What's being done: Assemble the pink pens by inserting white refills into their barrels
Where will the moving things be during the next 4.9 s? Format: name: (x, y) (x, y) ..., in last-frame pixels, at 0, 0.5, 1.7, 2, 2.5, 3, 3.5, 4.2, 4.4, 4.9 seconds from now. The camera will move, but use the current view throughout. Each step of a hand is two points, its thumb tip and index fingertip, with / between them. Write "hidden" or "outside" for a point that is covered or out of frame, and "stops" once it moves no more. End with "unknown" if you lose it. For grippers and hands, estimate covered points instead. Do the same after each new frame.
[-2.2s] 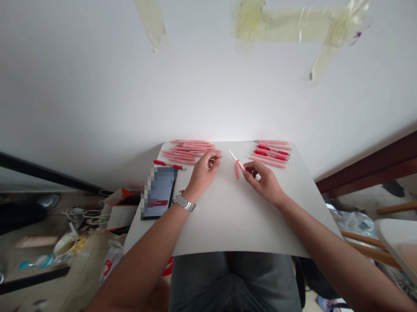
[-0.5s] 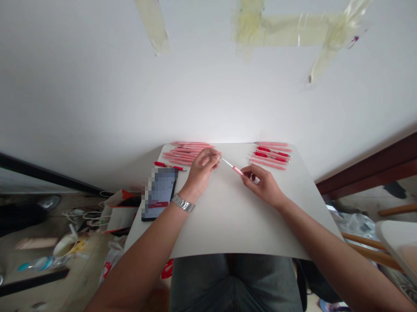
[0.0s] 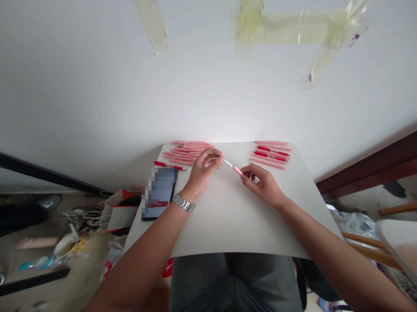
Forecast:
pink pen barrel with white refill: (240, 172) (239, 174) (251, 161) (258, 157) (257, 156) (257, 157) (256, 158) (252, 162) (247, 165) (242, 170)
pink pen grip tip section: (237, 171) (237, 171) (237, 171) (237, 171) (255, 171) (255, 171) (249, 167) (223, 158) (219, 154) (214, 153)
left hand: (223, 159)/(220, 155) (225, 161)/(222, 155) (234, 170)/(236, 168) (240, 179)/(246, 173) (247, 173)/(256, 166) (254, 168)/(256, 165) (245, 168)/(247, 167) (224, 159)/(223, 158) (218, 154)/(218, 152) (214, 152)/(212, 152)
right hand: (243, 177)/(241, 177) (242, 178)/(240, 177) (252, 166)/(252, 166) (258, 162)/(257, 162) (258, 162)/(257, 161) (257, 162)/(256, 161) (257, 163)/(257, 162) (251, 167)/(251, 167) (249, 170)/(249, 170) (245, 175)/(245, 175)

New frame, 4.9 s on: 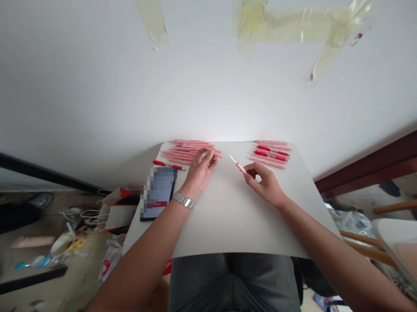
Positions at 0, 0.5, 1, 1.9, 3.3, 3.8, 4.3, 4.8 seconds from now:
pink pen grip tip section: (214, 153) (212, 150) (213, 151) (218, 154) (224, 158) stops
left hand: (214, 152)/(212, 151) (211, 149)/(212, 148) (211, 150)/(213, 147) (217, 154)/(218, 148) (228, 163)/(228, 160) (230, 163)/(230, 164) stops

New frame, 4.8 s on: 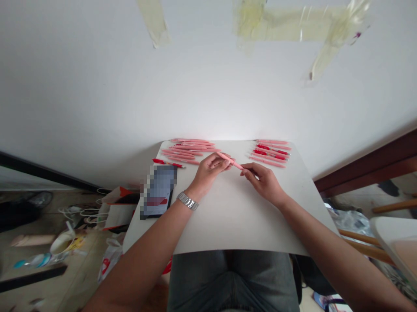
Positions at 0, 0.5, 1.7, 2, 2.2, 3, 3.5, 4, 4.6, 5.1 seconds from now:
left hand: (230, 161)/(230, 162) (229, 160)/(228, 159) (225, 157)/(225, 156) stops

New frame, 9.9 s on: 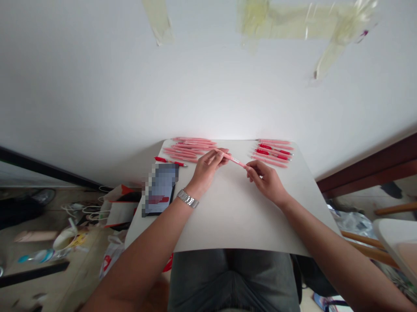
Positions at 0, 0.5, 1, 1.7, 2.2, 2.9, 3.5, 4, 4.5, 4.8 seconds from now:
pink pen barrel with white refill: (240, 163) (240, 163) (242, 160) (250, 161) stops
pink pen grip tip section: (224, 153) (224, 153) (226, 154) (235, 164) (232, 162) stops
left hand: (223, 153)/(228, 155) (223, 152)/(228, 153) (224, 155)/(222, 151) (235, 165)/(230, 165) (236, 167)/(232, 163) (235, 166)/(231, 163) stops
right hand: (248, 168)/(247, 171) (247, 168)/(247, 170) (253, 164)/(253, 166) (273, 151)/(252, 157) (274, 149)/(252, 155) (269, 150)/(257, 155) (268, 152)/(257, 152) (267, 152)/(258, 154) (270, 152)/(258, 153) (270, 151)/(257, 154)

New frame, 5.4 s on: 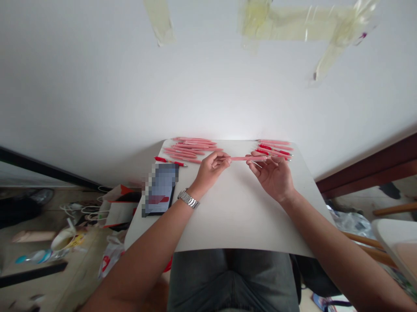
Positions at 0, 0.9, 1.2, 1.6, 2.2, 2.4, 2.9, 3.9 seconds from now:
pink pen barrel with white refill: (250, 158) (246, 165) (248, 169) (248, 169) (250, 165) (250, 163) (246, 159) (241, 170)
pink pen grip tip section: (231, 159) (230, 163) (234, 167) (233, 166) (255, 151) (258, 151) (256, 150) hidden
left hand: (232, 161)/(229, 159) (233, 165)/(231, 164) (236, 168)/(234, 168) (237, 169)/(235, 167) (240, 173)/(238, 170) (243, 178)/(242, 173) (237, 172)/(238, 170) (236, 174)/(240, 171)
right hand: (269, 155)/(258, 153) (247, 170)/(247, 163) (246, 172)/(245, 170) (247, 171)/(247, 171) (251, 164)/(250, 164) (250, 165)/(249, 166) (253, 161)/(255, 161) (245, 173)/(243, 171)

